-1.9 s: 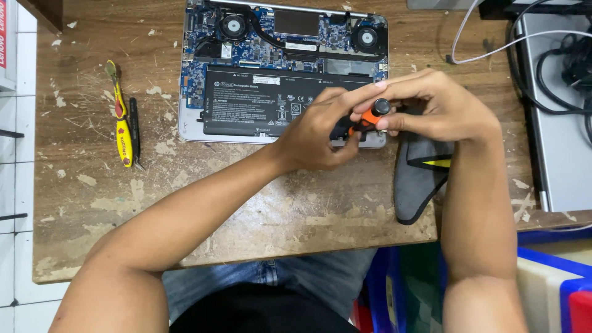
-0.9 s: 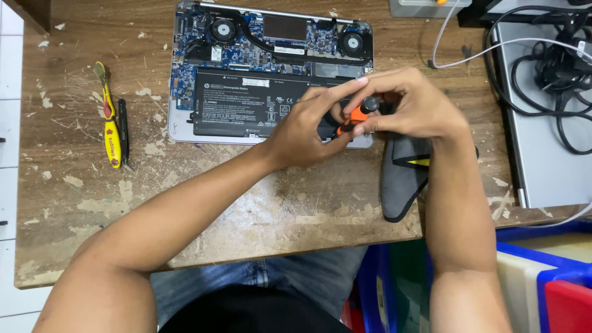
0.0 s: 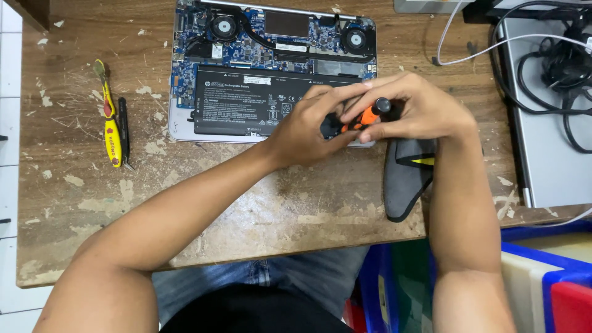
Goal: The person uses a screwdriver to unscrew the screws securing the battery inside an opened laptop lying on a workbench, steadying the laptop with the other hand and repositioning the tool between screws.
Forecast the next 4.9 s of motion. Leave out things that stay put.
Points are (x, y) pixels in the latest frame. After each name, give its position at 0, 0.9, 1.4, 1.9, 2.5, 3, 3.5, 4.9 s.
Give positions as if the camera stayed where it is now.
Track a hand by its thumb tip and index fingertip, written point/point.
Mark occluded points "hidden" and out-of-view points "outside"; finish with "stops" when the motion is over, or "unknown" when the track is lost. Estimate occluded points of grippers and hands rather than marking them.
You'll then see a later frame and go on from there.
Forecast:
left hand: (357, 136)/(365, 85) (354, 137)/(366, 85) (354, 135)/(364, 85) (356, 136)/(366, 85) (356, 136)/(366, 85) (359, 135)/(370, 84) (355, 138)/(367, 94) (353, 133)/(353, 113)
right hand: (354, 142)/(343, 121) (354, 137)/(347, 119) (356, 142)/(349, 122) (356, 144)/(348, 121) (357, 129)/(346, 115) (357, 137)/(346, 119) (355, 135)/(343, 118) (348, 136)/(336, 116)

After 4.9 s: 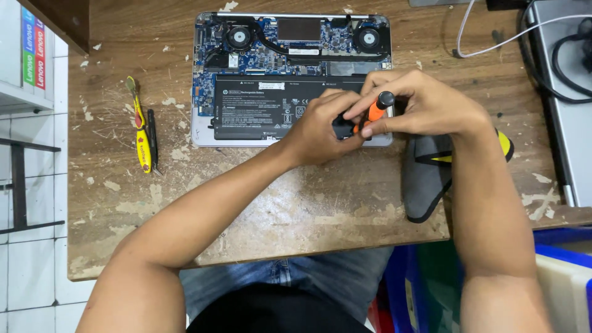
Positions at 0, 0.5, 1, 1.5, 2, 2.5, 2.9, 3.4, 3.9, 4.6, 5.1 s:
orange and black screwdriver: (375, 112) (378, 108) (379, 107) (368, 110) (373, 118) (376, 118) (375, 120) (373, 120) (373, 123) stops
left hand: (367, 133)/(365, 113) (362, 130)/(365, 117) (363, 129)/(370, 106) (364, 131)/(350, 123) (361, 133)/(357, 131) (375, 135)/(356, 130) (368, 136)/(363, 128) stops
right hand: (361, 137)/(347, 118) (369, 130)/(346, 114) (371, 129)/(356, 121) (362, 133)/(347, 101) (372, 133)/(360, 108) (374, 133)/(371, 114) (376, 137)/(362, 112) (378, 131)/(363, 111) (381, 135)/(366, 108) (380, 137)/(363, 116) (379, 140)/(365, 122)

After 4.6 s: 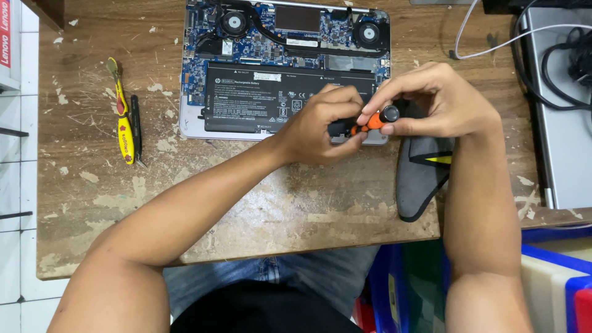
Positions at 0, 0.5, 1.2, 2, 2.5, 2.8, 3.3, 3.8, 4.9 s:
right hand: (381, 136)/(365, 113) (380, 138)/(368, 119) (382, 132)/(364, 118) (376, 136)/(371, 114) (377, 138)/(372, 111) (381, 130)/(364, 115) (381, 132)/(361, 119) (382, 135)/(364, 118) (367, 137)/(365, 116)

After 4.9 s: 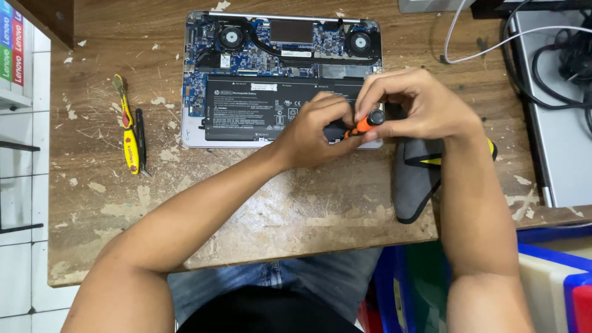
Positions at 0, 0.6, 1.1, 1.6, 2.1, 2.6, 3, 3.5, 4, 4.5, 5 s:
left hand: (367, 140)/(348, 131) (366, 135)/(349, 127) (364, 138)/(350, 128) (364, 137)/(350, 127) (366, 137)/(351, 129) (364, 137)/(349, 130) (362, 136)/(360, 126) (365, 138)/(358, 128) (365, 138)/(351, 128) stops

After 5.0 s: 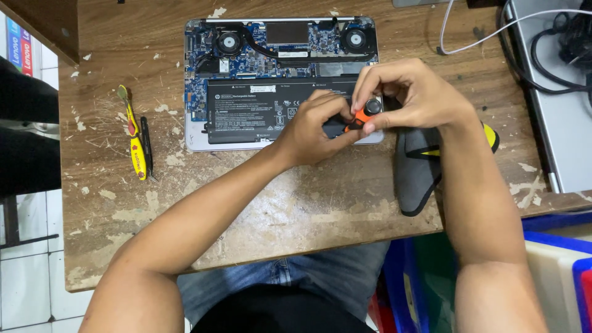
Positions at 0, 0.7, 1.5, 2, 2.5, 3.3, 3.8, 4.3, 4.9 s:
left hand: (364, 133)/(347, 125) (358, 128)/(362, 117) (360, 134)/(353, 126) (356, 127)/(358, 124) (358, 126)/(359, 118) (353, 129)/(353, 127) (356, 134)/(343, 133) (356, 129)/(346, 130) (360, 130)/(360, 120)
right hand: (364, 132)/(358, 110) (366, 126)/(342, 100) (364, 125)/(348, 113) (365, 120)/(344, 110) (364, 126)/(344, 105) (363, 126)/(342, 112) (359, 124)/(344, 118) (364, 124)/(345, 114) (365, 133)/(343, 112)

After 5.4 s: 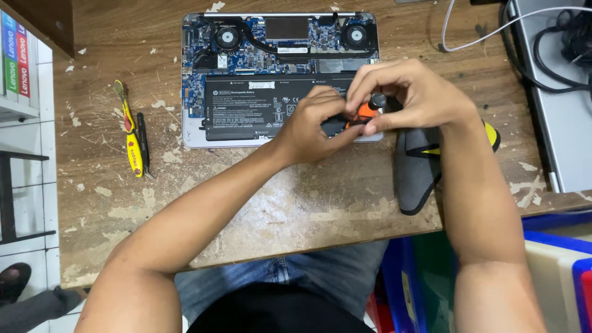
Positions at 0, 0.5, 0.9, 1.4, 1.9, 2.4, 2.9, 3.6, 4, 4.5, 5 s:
left hand: (365, 129)/(355, 119) (364, 126)/(349, 122) (360, 128)/(357, 127) (359, 126)/(351, 125) (357, 132)/(346, 125) (363, 129)/(341, 121) (357, 127)/(343, 127) (357, 130)/(341, 125) (363, 131)/(343, 122) stops
right hand: (364, 134)/(350, 111) (362, 128)/(348, 111) (362, 127)/(342, 113) (366, 116)/(342, 106) (358, 127)/(345, 121) (353, 131)/(339, 108) (359, 122)/(339, 116) (365, 116)/(344, 116) (359, 128)/(346, 115) (356, 133)/(335, 115) (347, 136)/(351, 113)

